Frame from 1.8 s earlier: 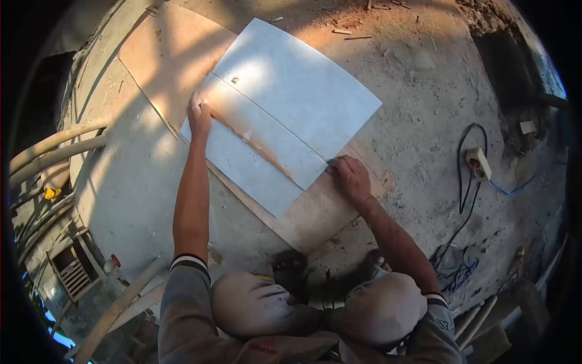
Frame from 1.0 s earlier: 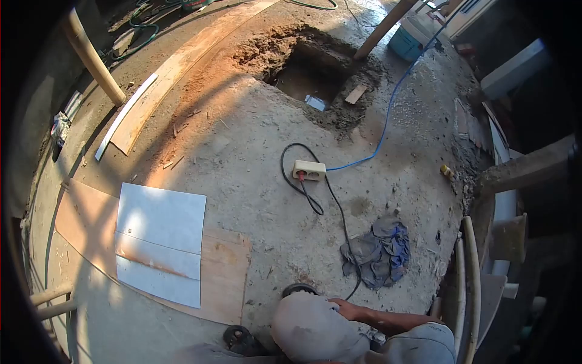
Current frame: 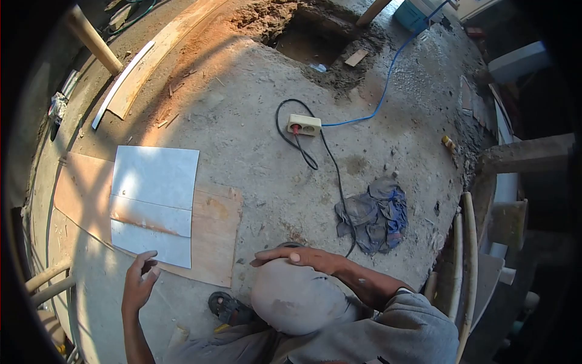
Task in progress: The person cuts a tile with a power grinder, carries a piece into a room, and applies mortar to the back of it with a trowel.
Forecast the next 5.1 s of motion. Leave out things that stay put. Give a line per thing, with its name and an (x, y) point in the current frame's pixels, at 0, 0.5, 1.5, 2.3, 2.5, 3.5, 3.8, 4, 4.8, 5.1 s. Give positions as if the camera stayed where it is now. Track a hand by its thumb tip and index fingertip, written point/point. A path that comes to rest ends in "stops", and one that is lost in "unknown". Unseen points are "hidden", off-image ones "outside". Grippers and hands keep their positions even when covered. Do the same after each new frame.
red angle grinder: hidden hidden outside (392, 320) (335, 217) (235, 208) (229, 202) (211, 191) (220, 230) (251, 222)
left hand: (158, 272)/(154, 255) (283, 220)/(288, 207) (266, 230)/(266, 226) (260, 231)/(262, 223) (255, 237)/(267, 224) (243, 213)/(247, 205) (230, 215)/(245, 194) (208, 198)/(227, 178) (208, 251)/(191, 243) (196, 266)/(173, 265)
right hand: (295, 247)/(269, 245) (342, 346)/(332, 333) outside (374, 340)/(397, 325) (339, 263)/(342, 226) (336, 271)/(347, 256) (384, 270)/(397, 247) (408, 252)/(407, 224) (237, 254)/(227, 232) (267, 249)/(258, 226)

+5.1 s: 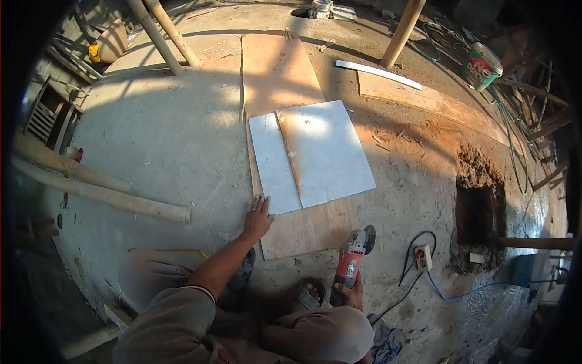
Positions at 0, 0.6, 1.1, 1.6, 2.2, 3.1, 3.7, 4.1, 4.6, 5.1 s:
red angle grinder: (350, 262) (349, 262) (354, 254) (364, 253) (361, 257) (356, 252) (359, 247) (352, 247) (360, 197) (330, 135)
left hand: (275, 221)/(266, 198) (268, 194)/(266, 174) (330, 239)/(332, 222) (360, 258)/(366, 245) (355, 242)/(367, 254) (350, 235)/(361, 246) (353, 228)/(364, 240) (347, 226)/(362, 241) (301, 173)/(298, 145) (299, 174)/(301, 146)
right hand: (336, 286)/(347, 268) (336, 285)/(348, 266) (340, 280)/(356, 257) (339, 282)/(351, 258) (338, 280)/(347, 261) (334, 274)/(345, 256) (335, 271)/(348, 250) (333, 272)/(343, 254) (350, 221)/(360, 206) (324, 157)/(334, 149)

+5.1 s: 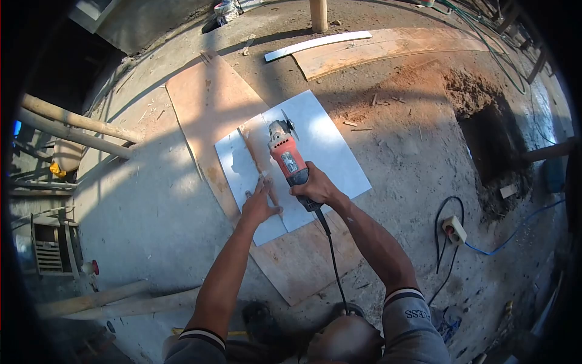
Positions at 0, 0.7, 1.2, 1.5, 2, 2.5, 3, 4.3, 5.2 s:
red angle grinder: (288, 159) (252, 131) (252, 130) (252, 130) (253, 131) (255, 138) (259, 149) (279, 189) (297, 220)
right hand: (293, 192)/(303, 170) (252, 154)/(265, 142) (253, 153)/(263, 142) (252, 152)/(263, 143) (252, 153)/(262, 144) (255, 162)/(264, 153) (261, 173)/(268, 164) (282, 218)/(294, 199) (299, 250)/(308, 226)

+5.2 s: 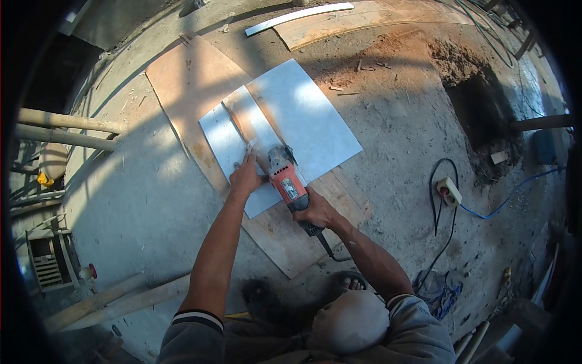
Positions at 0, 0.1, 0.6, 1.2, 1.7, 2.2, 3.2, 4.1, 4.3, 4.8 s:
red angle grinder: (289, 186) (291, 189) (302, 205) (321, 227) (372, 231) (353, 231) (241, 107) stops
narrow white tile strip: (255, 132) (255, 132) (255, 132) (255, 132) (258, 141) (212, 191) stops
left hand: (270, 178)/(253, 149) (270, 177)/(252, 150) (272, 180)/(252, 150) (271, 179)/(252, 149) (287, 164)/(268, 149) (240, 213)/(220, 205) unknown
right hand: (295, 216)/(301, 192) (297, 220)/(303, 196) (308, 237)/(314, 213) (325, 261)/(329, 235) (363, 265)/(368, 244) (349, 264)/(354, 241) (244, 132)/(246, 121) (243, 130)/(246, 120) (242, 130)/(245, 120) (242, 133)/(244, 126)

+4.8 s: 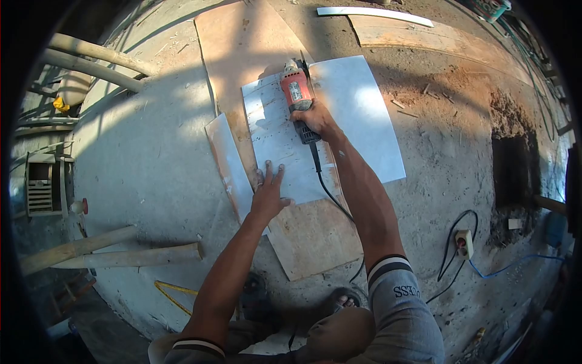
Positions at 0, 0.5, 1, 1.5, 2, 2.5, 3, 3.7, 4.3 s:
red angle grinder: (296, 92) (314, 149) (319, 169) (296, 92) (301, 109) (328, 204) (325, 191) (320, 172) (335, 232)
right hand: (292, 119)/(295, 111) (308, 181)/(320, 165) (315, 204)/(326, 182) (293, 120)/(296, 113) (297, 137)/(301, 129) (323, 238)/(334, 213) (320, 226)/(330, 204) (317, 208)/(325, 187) (329, 264)/(339, 240)

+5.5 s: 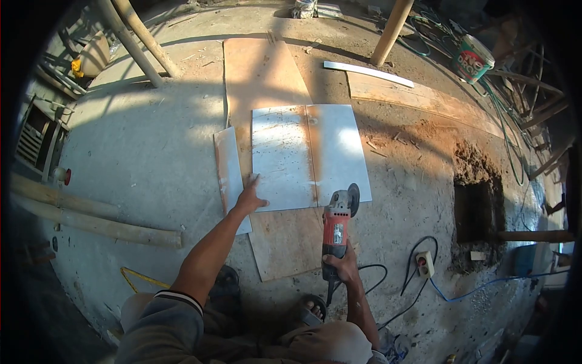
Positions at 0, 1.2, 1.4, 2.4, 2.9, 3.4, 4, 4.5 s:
red angle grinder: (336, 230) (298, 118) (298, 118) (304, 181) (299, 131) (299, 127) (307, 206) (304, 178)
right hand: (325, 257)/(334, 241) (292, 137)/(297, 128) (292, 135)/(297, 127) (297, 205)/(308, 193) (294, 151)/(299, 146) (292, 146)/(295, 142) (299, 231)/(310, 216) (297, 202)/(306, 192)

